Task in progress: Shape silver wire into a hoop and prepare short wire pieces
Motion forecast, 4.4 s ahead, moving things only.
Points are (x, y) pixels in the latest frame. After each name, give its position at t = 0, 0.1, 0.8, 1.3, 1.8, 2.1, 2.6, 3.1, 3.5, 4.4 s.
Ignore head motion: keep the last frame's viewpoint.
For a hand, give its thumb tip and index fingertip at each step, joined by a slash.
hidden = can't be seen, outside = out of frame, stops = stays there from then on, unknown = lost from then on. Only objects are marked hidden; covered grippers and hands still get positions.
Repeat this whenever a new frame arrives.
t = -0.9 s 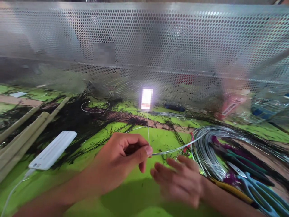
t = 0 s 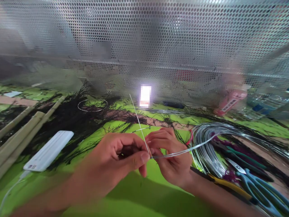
silver wire hoop: (167, 139) (167, 139) (150, 140) (148, 139) (147, 139) (148, 140) (150, 140) (149, 142) (149, 139) (155, 144)
short thin binding wire: (146, 143) (146, 145) (154, 157) (150, 153) (151, 156) (148, 162) (146, 158) (150, 160) (150, 153) (151, 157)
left hand: (153, 159)/(151, 163) (152, 156)/(152, 164) (148, 154)/(150, 157) (148, 150)/(145, 159) (147, 153)/(148, 156) (141, 158)/(154, 160) (147, 157)/(148, 158) (150, 155)/(148, 163) (148, 152)/(148, 157) (155, 163)/(149, 170)
right hand: (150, 147)/(147, 149) (151, 151)/(148, 153) (156, 187)/(155, 193) (166, 166)/(161, 164) (153, 160)/(152, 159) (153, 158)/(152, 161) (159, 158)/(154, 163) (155, 162)/(154, 163) (152, 152)/(152, 157) (155, 155)/(152, 162)

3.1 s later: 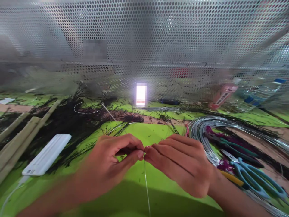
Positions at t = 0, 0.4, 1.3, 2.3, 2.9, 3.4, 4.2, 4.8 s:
silver wire hoop: (142, 138) (142, 136) (148, 139) (141, 136) stops
left hand: (143, 150)/(142, 158) (142, 148)/(143, 153) (148, 157)/(144, 164) (146, 152)/(135, 166) (144, 159)/(141, 169) unknown
right hand: (148, 157)/(147, 157) (146, 147)/(146, 152) (148, 150)/(146, 157) (157, 156)/(149, 149) (155, 158)/(147, 150) (153, 155)/(151, 161) (149, 154)/(144, 155) (151, 148)/(152, 155)

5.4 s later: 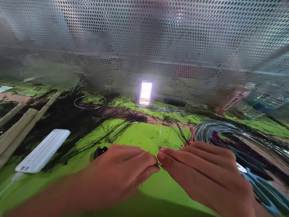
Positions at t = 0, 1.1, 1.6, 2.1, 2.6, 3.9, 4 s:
silver wire hoop: (149, 142) (151, 145) (150, 146) (149, 147) stops
short thin binding wire: (159, 162) (161, 166) (162, 162) (162, 172) (160, 173) (162, 171) (161, 171)
left hand: (157, 167)/(150, 170) (155, 168)/(150, 174) (156, 168)/(148, 182) (158, 173)/(149, 181) (155, 171)/(146, 182) (160, 172)/(148, 176) (160, 174)/(150, 176)
right hand: (171, 162)/(161, 161) (161, 164)/(165, 174) (176, 171)/(166, 169) (170, 168)/(165, 176) (166, 172)/(162, 172) (173, 172)/(164, 171) (168, 166)/(164, 173)

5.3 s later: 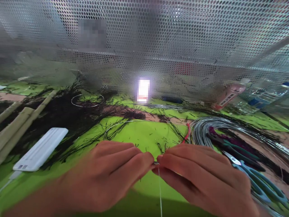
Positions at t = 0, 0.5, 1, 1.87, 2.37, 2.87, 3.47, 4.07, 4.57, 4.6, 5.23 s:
short thin binding wire: (158, 165) (158, 163) (157, 158) (155, 161) (156, 163) (155, 161) (157, 163) (150, 157) (155, 163) (155, 164) (154, 166)
right hand: (163, 163)/(160, 166) (158, 156)/(162, 167) (174, 160)/(158, 162) (171, 162)/(160, 161) (161, 162)/(160, 163) (155, 155)/(161, 165) (157, 161)/(157, 164) (153, 162)/(152, 163) (152, 153)/(158, 166) (152, 153)/(158, 166) (154, 158)/(162, 171)

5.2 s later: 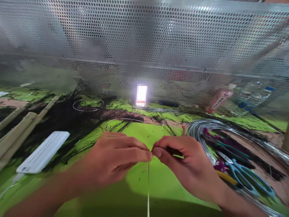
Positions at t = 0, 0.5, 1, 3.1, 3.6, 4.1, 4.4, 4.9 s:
short thin binding wire: (150, 159) (149, 153) (148, 156) (149, 153) (149, 152) (152, 148) (151, 151) (153, 159)
left hand: (140, 155)/(150, 161) (143, 161)/(147, 154) (144, 157)/(145, 160) (146, 152)/(143, 162) (137, 152)/(149, 156) (146, 149)/(142, 149) (147, 153)/(141, 157) (148, 157)/(142, 159)
right hand: (150, 151)/(157, 163) (153, 150)/(152, 159) (151, 151)/(152, 164) unknown

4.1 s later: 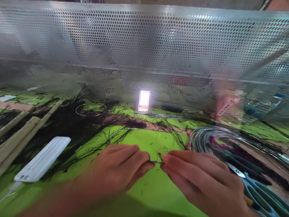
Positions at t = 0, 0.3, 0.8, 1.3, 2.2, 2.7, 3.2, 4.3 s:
silver wire hoop: (147, 145) (145, 147) (148, 151) (162, 181) (160, 172) (167, 194) (170, 196) (118, 189)
short thin binding wire: (158, 162) (157, 165) (159, 175) outside outside outside outside (165, 183)
left hand: (152, 163)/(147, 162) (152, 168)/(146, 171) (154, 173)/(147, 173) outside outside outside outside outside/(162, 201)
right hand: (172, 164)/(166, 163) (173, 172)/(162, 166) (158, 171)/(158, 180) (231, 200)/(229, 194) (180, 216)/outside outside outside (178, 169)/(172, 160)

